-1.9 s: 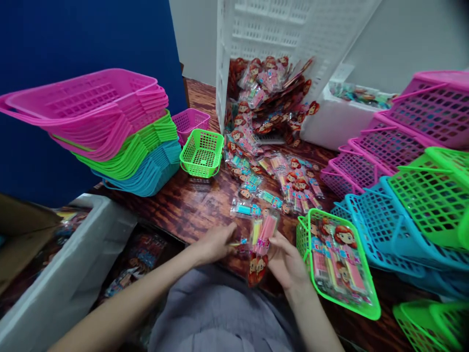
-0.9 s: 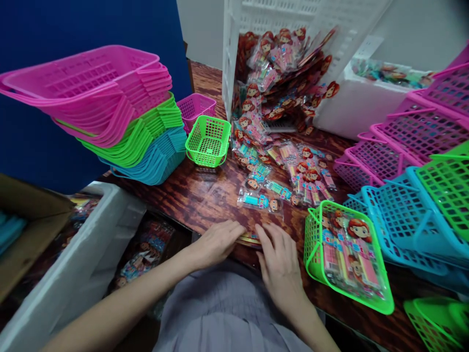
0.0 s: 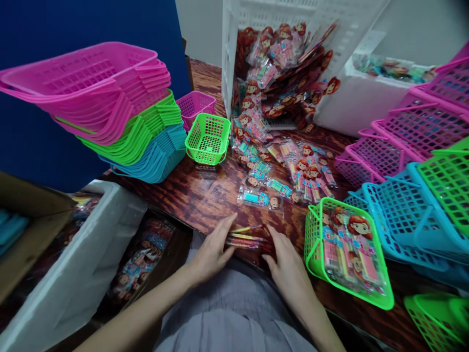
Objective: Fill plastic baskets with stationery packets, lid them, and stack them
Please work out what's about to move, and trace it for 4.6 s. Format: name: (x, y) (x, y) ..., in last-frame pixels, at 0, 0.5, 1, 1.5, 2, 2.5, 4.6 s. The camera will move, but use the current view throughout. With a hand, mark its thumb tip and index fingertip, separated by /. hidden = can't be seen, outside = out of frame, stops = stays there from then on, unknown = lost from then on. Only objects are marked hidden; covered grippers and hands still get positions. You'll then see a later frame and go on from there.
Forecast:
bunch of stationery packets: (248, 240) (248, 235) (252, 236) (245, 230) (249, 228) (247, 235) (254, 239)
blue stationery packet: (260, 199) (258, 194) (255, 225) hidden hidden hidden hidden
mint green stationery packet: (283, 189) (283, 189) (283, 189) (260, 199) hidden hidden hidden
left hand: (233, 243)/(237, 215) (233, 234)/(238, 238) (237, 232)/(244, 233) (229, 226)/(238, 226) (230, 226)/(246, 213) (229, 229)/(242, 221) (235, 230)/(244, 223)
right hand: (271, 253)/(266, 226) (269, 203)/(264, 195) (258, 218)/(255, 223) (267, 205)/(264, 200) (257, 170)/(273, 169) (258, 202)/(257, 183) unknown

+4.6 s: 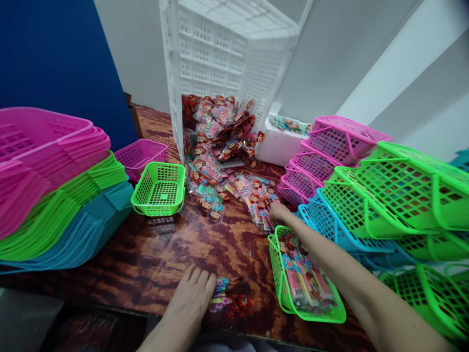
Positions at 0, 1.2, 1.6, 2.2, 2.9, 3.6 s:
bunch of stationery packets: (227, 297) (227, 300) (228, 300) (228, 306) (234, 308) (228, 288)
pink stationery packet: hidden hidden (268, 211) (259, 209) (228, 254) (220, 267)
left hand: (205, 295)/(214, 280) (202, 297)/(213, 284) (199, 298)/(213, 283) (203, 303)/(213, 284) (215, 297)/(219, 285) (210, 286)/(225, 269)

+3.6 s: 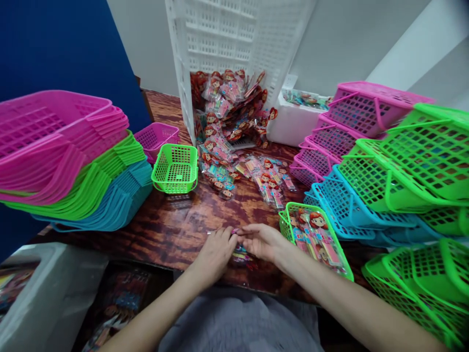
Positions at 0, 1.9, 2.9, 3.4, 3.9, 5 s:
green plastic basket: (315, 242) (329, 234) (333, 237) stops
bunch of stationery packets: (241, 252) (323, 256) (328, 240) (318, 239) (317, 233) (314, 238)
left hand: (224, 250)/(238, 238) (315, 235)/(311, 228) (303, 232)/(318, 218) (300, 229)/(315, 221) (326, 246)/(324, 222) (312, 264)/(314, 240)
right hand: (240, 231)/(240, 228) (325, 245)/(323, 238) (344, 222)/(350, 209) (335, 235)/(323, 229) (327, 240)/(329, 218) (324, 238)/(321, 217)

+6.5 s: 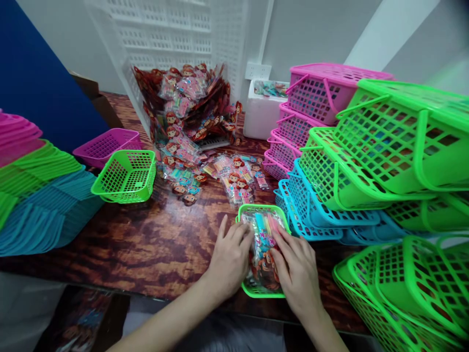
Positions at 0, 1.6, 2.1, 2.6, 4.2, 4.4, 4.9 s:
green plastic basket: (263, 251) (249, 233) (250, 229) (245, 225) hidden (238, 239) (247, 246)
bunch of stationery packets: (262, 246) (252, 226) (254, 222) (243, 227) hidden (240, 236) hidden
left hand: (247, 245)/(258, 234) (252, 243)/(255, 234) (255, 240)/(250, 222) (233, 250)/(231, 241) unknown
right hand: (273, 251)/(271, 230) (256, 246)/(255, 221) unknown

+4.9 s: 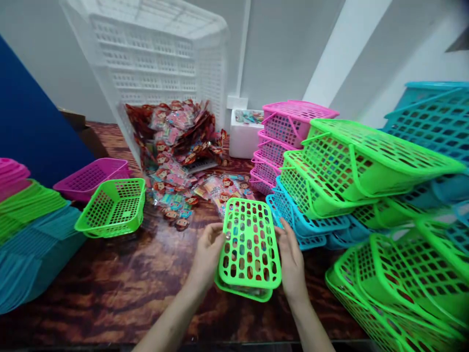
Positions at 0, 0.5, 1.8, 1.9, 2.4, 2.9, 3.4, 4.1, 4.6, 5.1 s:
green plastic basket: (245, 264) (249, 263) (245, 259) (245, 259) (244, 258) (244, 257) (245, 257) (242, 264) (237, 295) (241, 280)
green perforated lid: (249, 242) (252, 253) (243, 248) (242, 248) (241, 249) (242, 251) (248, 250) (245, 254) (233, 283) (235, 268)
left hand: (228, 232)/(226, 230) (228, 234)/(231, 221) (229, 221)/(228, 223) (228, 220)/(228, 224) (227, 222)/(230, 212) (227, 222)/(231, 212) (232, 223)/(241, 217) (256, 214)/(250, 219) unknown
right hand: (283, 236)/(281, 222) (274, 234)/(272, 224) (266, 223)/(264, 224) (266, 223)/(263, 224) (265, 221)/(261, 219) (265, 257)/(258, 252) (267, 256)/(257, 256) (263, 253)/(255, 247) (236, 237)/(242, 247) (244, 231)/(242, 236)

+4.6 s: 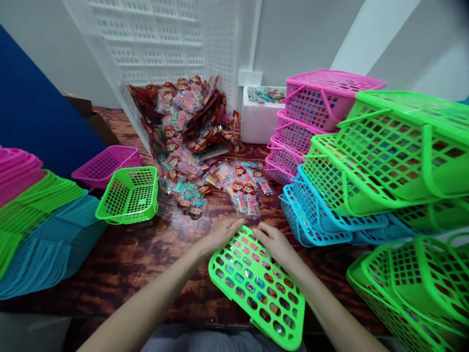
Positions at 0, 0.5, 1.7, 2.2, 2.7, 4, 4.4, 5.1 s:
green plastic basket: (256, 288) (260, 275) (253, 265) (250, 263) (250, 263) (253, 264) (255, 263) (252, 275)
green perforated lid: (256, 285) (260, 271) (253, 260) (248, 257) (252, 257) (253, 259) (255, 258) (252, 271)
right hand: (253, 230)/(259, 240) (262, 225)/(259, 229) (294, 247)/(285, 235) (284, 282)/(280, 261) (285, 293)/(287, 261) (271, 218)/(265, 223) (279, 220)/(268, 220) (279, 274)/(283, 289)

